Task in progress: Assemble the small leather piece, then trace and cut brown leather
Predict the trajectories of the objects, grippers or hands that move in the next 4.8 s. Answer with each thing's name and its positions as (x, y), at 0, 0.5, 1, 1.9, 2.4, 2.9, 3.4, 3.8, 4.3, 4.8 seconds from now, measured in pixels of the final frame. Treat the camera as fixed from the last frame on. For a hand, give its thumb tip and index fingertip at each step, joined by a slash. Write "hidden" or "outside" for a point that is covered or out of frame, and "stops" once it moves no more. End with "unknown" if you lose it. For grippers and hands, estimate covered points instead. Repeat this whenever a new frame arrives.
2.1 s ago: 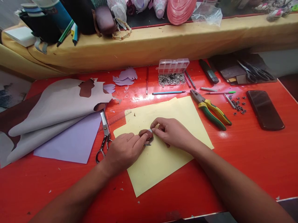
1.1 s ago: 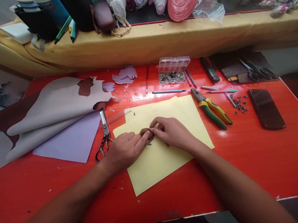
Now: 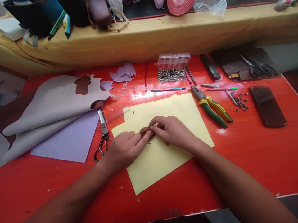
small brown leather piece: (146, 133) (145, 133) (146, 132) (146, 134) (148, 136) (149, 137) (149, 137) (149, 137) (151, 136) (152, 137)
thin metal setting punch: (149, 144) (149, 144) (149, 144) (148, 143) (148, 132) (149, 133) (149, 132) hidden hidden hidden
left hand: (142, 137)/(151, 131) (143, 137)/(151, 132) (143, 138)/(151, 132) (141, 138)/(149, 133) (139, 136)/(146, 126) (138, 134)/(138, 137) (135, 134)/(138, 137) unknown
right hand: (153, 127)/(150, 130) (152, 129)/(151, 131) (152, 128)/(151, 131) (153, 129)/(152, 131) (153, 129)/(152, 131) (153, 129)/(152, 131) (153, 129)/(152, 132) (154, 129)/(152, 132) (157, 129)/(154, 133) (160, 125)/(156, 126)

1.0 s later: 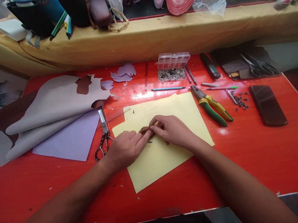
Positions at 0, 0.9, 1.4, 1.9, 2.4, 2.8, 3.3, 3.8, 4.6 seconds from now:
small brown leather piece: (146, 131) (147, 133) (148, 135) (149, 135) (149, 136) (149, 136) (151, 135) (152, 136) (153, 138)
thin metal setting punch: (149, 142) (148, 141) (148, 131) (149, 132) (149, 131) hidden hidden hidden hidden
left hand: (143, 137)/(151, 131) (141, 136)/(149, 132) (139, 135)/(146, 125) (138, 133)/(138, 136) (135, 133)/(138, 136) unknown
right hand: (152, 127)/(151, 130) (153, 128)/(152, 130) (153, 128)/(152, 130) (153, 128)/(152, 130) (153, 128)/(152, 131) (154, 128)/(152, 131) (157, 128)/(154, 131) (160, 124)/(156, 125) (160, 124)/(156, 125)

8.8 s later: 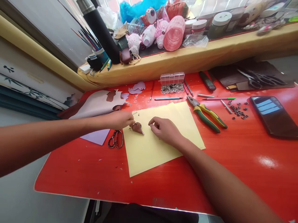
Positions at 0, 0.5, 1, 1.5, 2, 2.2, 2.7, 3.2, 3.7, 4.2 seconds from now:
small brown leather piece: (137, 128) (147, 122) (146, 122) (145, 123) (140, 130) (140, 133) (135, 121) (138, 125) stops
left hand: (135, 122)/(128, 125) (142, 121)/(142, 126) (134, 118)/(134, 120) (138, 123)/(141, 118) (138, 129)/(137, 130) (138, 130)/(137, 131) (130, 117)/(134, 118) (133, 121)/(134, 125) stops
right hand: (153, 126)/(150, 127) (147, 123)/(149, 124) (148, 121)/(150, 125) (145, 124)/(145, 124) (140, 129)/(145, 133) (141, 127)/(146, 131) (159, 115)/(162, 117) (160, 112)/(163, 117) (160, 114)/(163, 118) (166, 124)/(165, 125)

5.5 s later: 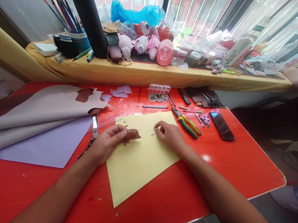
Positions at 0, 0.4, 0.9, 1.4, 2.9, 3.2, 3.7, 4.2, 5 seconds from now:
small brown leather piece: (132, 134) (132, 136) (132, 136) (133, 136) (141, 147) stops
small metal snap fastener: (153, 134) (153, 134) (153, 134) (153, 134) (153, 134) (153, 134) (152, 136) (152, 138) (150, 143)
left hand: (128, 131)/(126, 135) (128, 131)/(127, 136) (128, 132)/(127, 136) (132, 134)/(129, 139) (139, 141)/(139, 141) stops
right hand: (157, 130)/(155, 130) (159, 111)/(159, 113) (156, 103)/(155, 103) (156, 101)/(156, 103) (148, 139)/(149, 143) (156, 133)/(155, 134) (155, 137)/(152, 136) (156, 137)/(154, 139) (154, 144)/(153, 146)

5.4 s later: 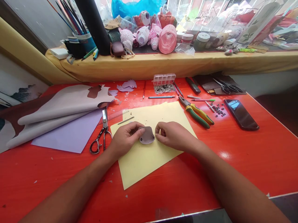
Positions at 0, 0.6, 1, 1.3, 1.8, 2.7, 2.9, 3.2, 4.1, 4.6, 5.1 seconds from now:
small metal snap fastener: (156, 134) (151, 130) hidden hidden hidden hidden hidden hidden (149, 131) hidden hidden
right hand: (159, 135)/(158, 136) (152, 130)/(153, 133) (150, 131)/(151, 134) (149, 130)/(151, 134) (148, 132)/(149, 133) stops

